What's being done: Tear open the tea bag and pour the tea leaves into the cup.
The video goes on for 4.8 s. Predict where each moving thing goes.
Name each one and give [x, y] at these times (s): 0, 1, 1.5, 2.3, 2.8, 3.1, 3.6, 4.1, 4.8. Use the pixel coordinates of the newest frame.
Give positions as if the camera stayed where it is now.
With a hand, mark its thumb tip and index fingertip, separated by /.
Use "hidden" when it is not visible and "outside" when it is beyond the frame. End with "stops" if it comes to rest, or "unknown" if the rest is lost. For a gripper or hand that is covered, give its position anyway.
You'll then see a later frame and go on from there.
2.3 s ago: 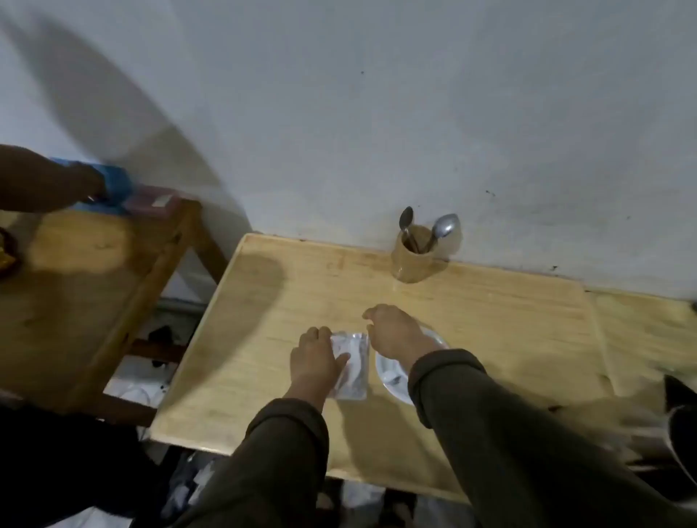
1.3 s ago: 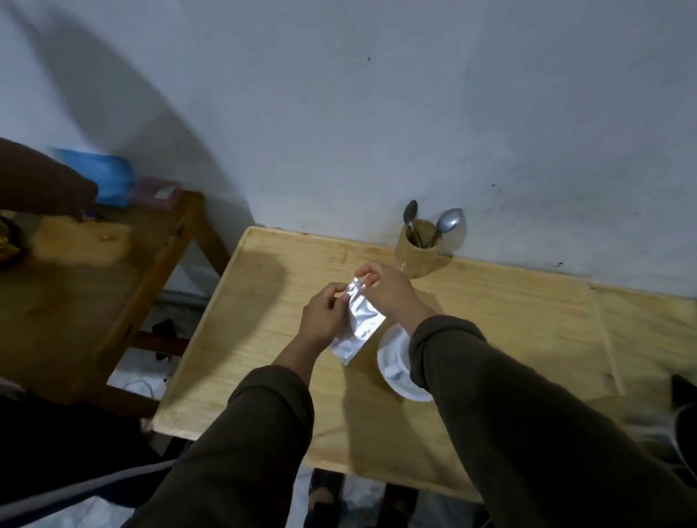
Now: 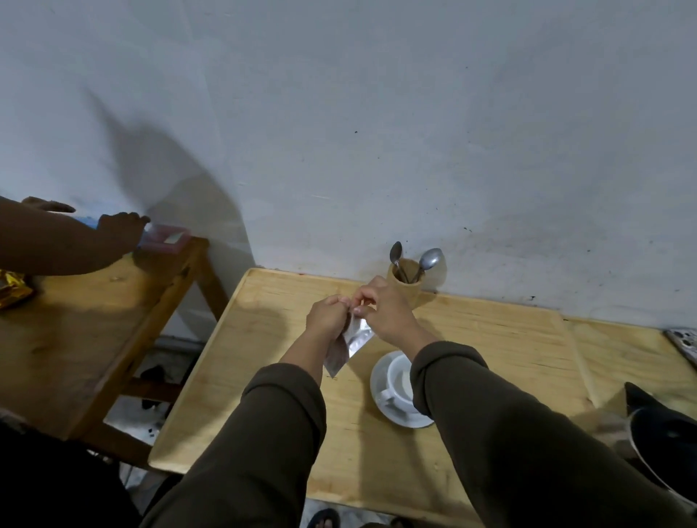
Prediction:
silver foil tea packet: [348, 341] [402, 383] [409, 366] [418, 353] [417, 353] [419, 357] [424, 357] [421, 352] [347, 363]
left hand: [346, 310]/[359, 311] [393, 355]/[386, 364] [402, 333]/[395, 349] [391, 347]/[405, 350] [399, 345]/[411, 355] [407, 342]/[425, 348] [413, 347]/[422, 351] [398, 345]/[407, 352] [336, 380]/[338, 375]
right hand: [354, 309]/[352, 309] [410, 397]/[413, 372] [428, 372]/[418, 365] [433, 375]/[452, 391] [425, 366]/[440, 379] [433, 371]/[437, 382] [431, 365]/[431, 378] [447, 354]/[443, 336] [359, 372]/[353, 384]

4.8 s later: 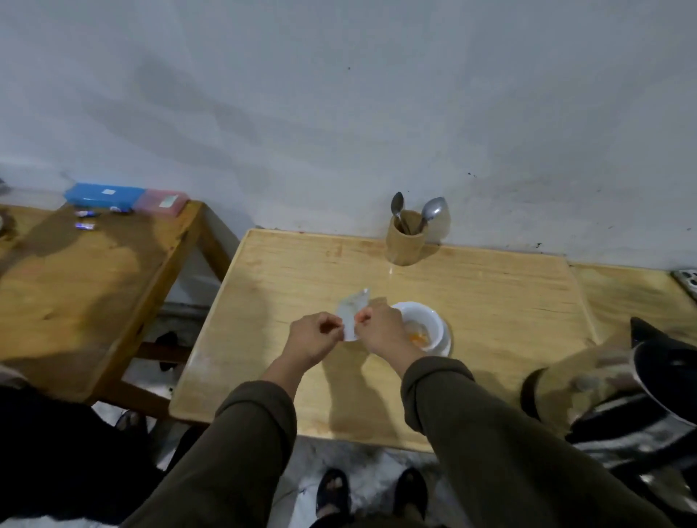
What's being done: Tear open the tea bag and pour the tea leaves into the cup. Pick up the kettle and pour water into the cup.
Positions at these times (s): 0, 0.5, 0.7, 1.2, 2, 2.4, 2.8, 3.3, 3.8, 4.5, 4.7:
silver foil tea packet: [352, 315] [348, 333] [350, 328] [343, 332] stops
steel and black electric kettle: [629, 408] [629, 408] [629, 408] [629, 408] [615, 400] [586, 388] [537, 380] [524, 370] [531, 376] [536, 377] [538, 378]
left hand: [342, 331]/[344, 326] [339, 348]/[340, 348] [356, 350]/[350, 334] [410, 360]/[392, 336] [424, 364]/[399, 344] [424, 369]/[412, 356] [417, 366]/[405, 356] [408, 364]/[389, 345] [409, 366]/[399, 351] stops
right hand: [364, 321]/[358, 333] [362, 327]/[359, 332] [384, 307]/[378, 299] [533, 330]/[527, 312] outside [685, 412]/[692, 403] [568, 346]/[580, 335] [521, 319]/[520, 304] [521, 315]/[522, 301] stops

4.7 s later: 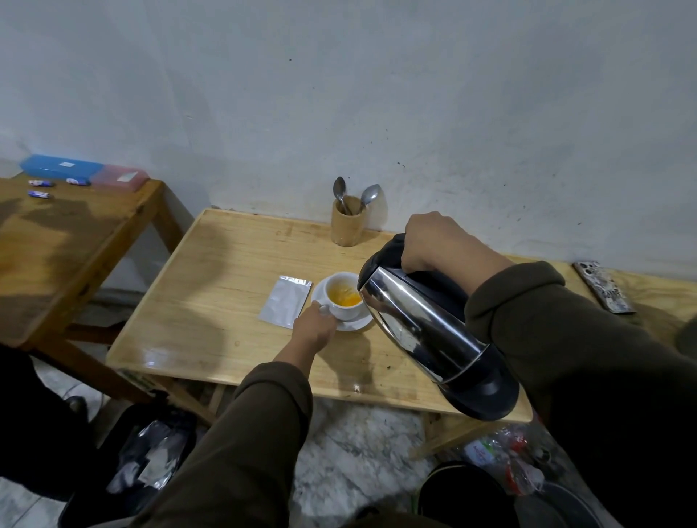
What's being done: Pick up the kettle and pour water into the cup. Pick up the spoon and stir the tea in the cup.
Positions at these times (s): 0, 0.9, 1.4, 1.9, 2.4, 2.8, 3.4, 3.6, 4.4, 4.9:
steel and black electric kettle: [432, 321] [433, 330] [476, 324] [513, 352] [510, 358] [518, 335] stops
small metal spoon: [342, 197] [342, 197] [342, 197] [342, 197] [342, 197] [342, 197] [342, 197] [342, 197] [340, 197] [337, 182]
left hand: [329, 314]/[325, 307] [338, 319]/[332, 312] [340, 327]/[319, 302] [339, 331]/[320, 304] [337, 328]/[325, 309] [335, 323]/[333, 319] [323, 297]/[318, 292] [323, 298]/[318, 299] stops
right hand: [410, 257]/[412, 245] [432, 281]/[439, 272] [513, 315]/[523, 316] [546, 370]/[558, 371] [534, 382]/[564, 375] [471, 331]/[492, 310] [361, 238]/[362, 238] [355, 216]/[355, 218] [340, 199]/[342, 203] [342, 187]/[341, 189]

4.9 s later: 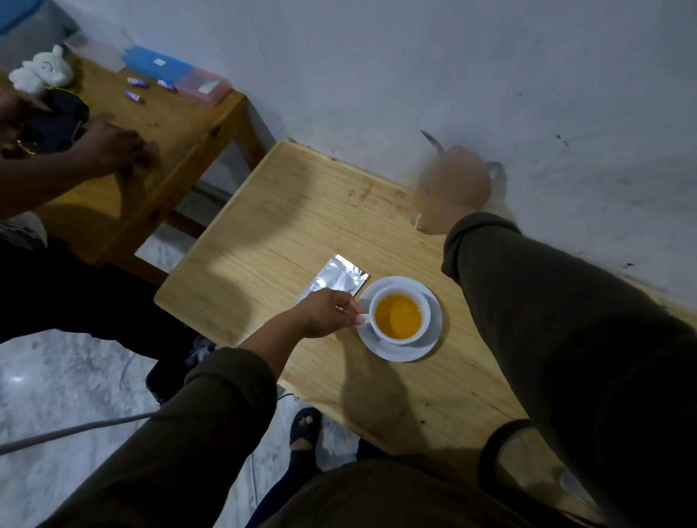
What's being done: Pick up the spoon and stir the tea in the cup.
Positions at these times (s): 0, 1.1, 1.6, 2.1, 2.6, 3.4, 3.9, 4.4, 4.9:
small metal spoon: [439, 149] [390, 340] [409, 324] [399, 330] [391, 324] [406, 321] stops
right hand: [444, 159]/[443, 160] [378, 329]/[382, 324] [413, 325]/[410, 318] [410, 316]/[406, 324] [404, 317]/[401, 316] [411, 305]/[407, 309] [412, 300]/[407, 300] [412, 302]/[409, 301] [415, 302]/[410, 307]

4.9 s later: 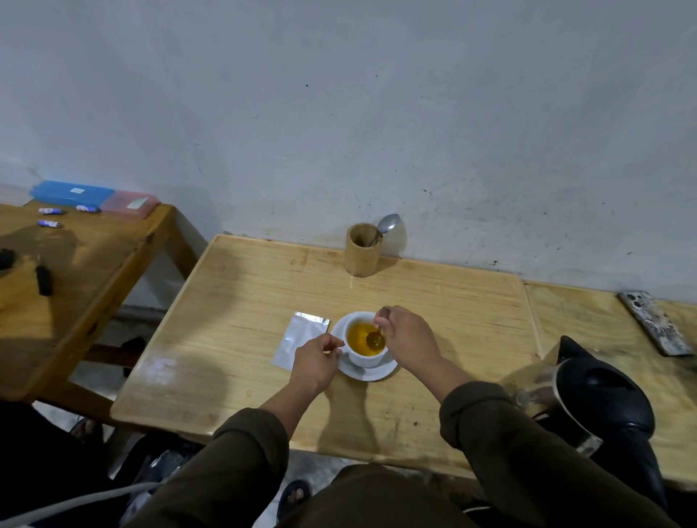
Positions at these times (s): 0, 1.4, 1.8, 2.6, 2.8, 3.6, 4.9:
small metal spoon: [379, 331] [368, 335] [367, 329] [377, 327] [366, 330] [366, 335] [421, 383]
left hand: [336, 347]/[340, 343] [336, 346]/[341, 343] [337, 346]/[340, 343] [336, 346]/[340, 343] [336, 346]/[340, 343] [337, 346]/[339, 343] [337, 367]/[340, 339]
right hand: [380, 314]/[376, 322] [373, 317]/[372, 331] [373, 317]/[366, 325] [378, 311]/[378, 321] [373, 317]/[366, 324] [361, 327]/[362, 332] [417, 403]/[419, 402]

